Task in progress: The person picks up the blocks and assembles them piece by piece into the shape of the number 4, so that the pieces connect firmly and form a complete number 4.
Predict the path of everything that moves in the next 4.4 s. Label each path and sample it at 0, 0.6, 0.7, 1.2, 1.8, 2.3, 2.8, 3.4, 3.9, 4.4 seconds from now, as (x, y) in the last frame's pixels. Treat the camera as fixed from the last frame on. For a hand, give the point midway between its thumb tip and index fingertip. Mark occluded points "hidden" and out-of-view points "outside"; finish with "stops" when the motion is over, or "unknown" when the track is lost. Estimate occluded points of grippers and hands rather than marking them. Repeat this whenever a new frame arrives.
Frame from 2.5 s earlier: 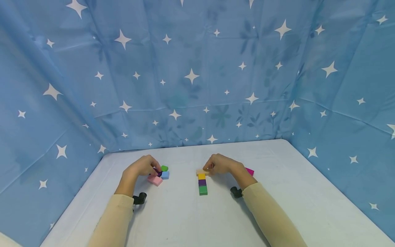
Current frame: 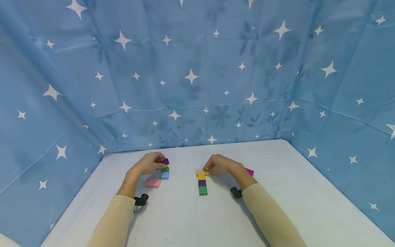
long purple block: (164, 162) (174, 163) (174, 163) (177, 166) (182, 170) (188, 172) stops
left hand: (168, 164) (178, 165) (179, 165) (182, 168) (188, 171) (193, 173) stops

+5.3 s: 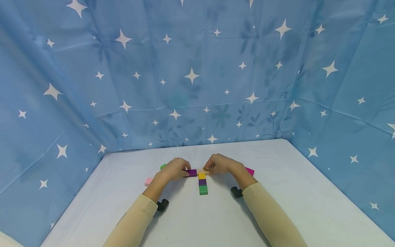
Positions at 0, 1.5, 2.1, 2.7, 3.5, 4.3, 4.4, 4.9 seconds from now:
light blue square block: hidden (165, 176) (166, 176) (169, 175) (174, 173) (176, 172) stops
left hand: (192, 173) (174, 171) (171, 175) (172, 175) (178, 171) (181, 169) stops

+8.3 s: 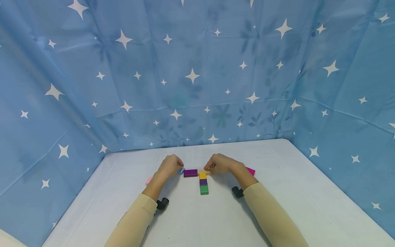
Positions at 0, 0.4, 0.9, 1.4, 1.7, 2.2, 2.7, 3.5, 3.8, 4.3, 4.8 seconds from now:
long light pink block: (149, 181) (149, 181) (149, 181) (149, 181) (149, 181) (149, 181) (154, 182) (156, 180) (161, 179) (166, 177) (168, 175)
left hand: (186, 168) (185, 168) (185, 167) (184, 160) (181, 160) (171, 173) (159, 183) (162, 180) (166, 178) (171, 175) (172, 173)

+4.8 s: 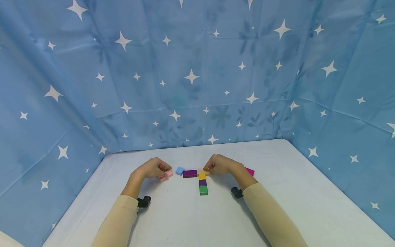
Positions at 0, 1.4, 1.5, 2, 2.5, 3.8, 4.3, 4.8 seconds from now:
long light pink block: (166, 176) (167, 172) (167, 172) (170, 170) (173, 168) (179, 164) (182, 162) (184, 162)
left hand: (172, 173) (172, 170) (172, 170) (175, 168) (178, 166) (184, 161) (186, 159) (188, 160)

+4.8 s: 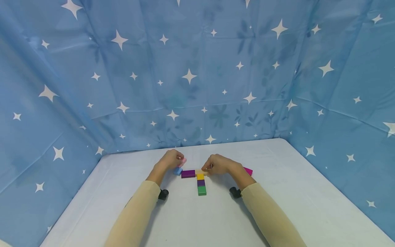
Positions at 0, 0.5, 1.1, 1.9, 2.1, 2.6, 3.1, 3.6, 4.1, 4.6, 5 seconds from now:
left hand: (187, 160) (186, 160) (188, 160) (188, 161) (188, 161) (188, 161) (188, 161) (188, 160) (185, 153) (173, 156) (170, 160)

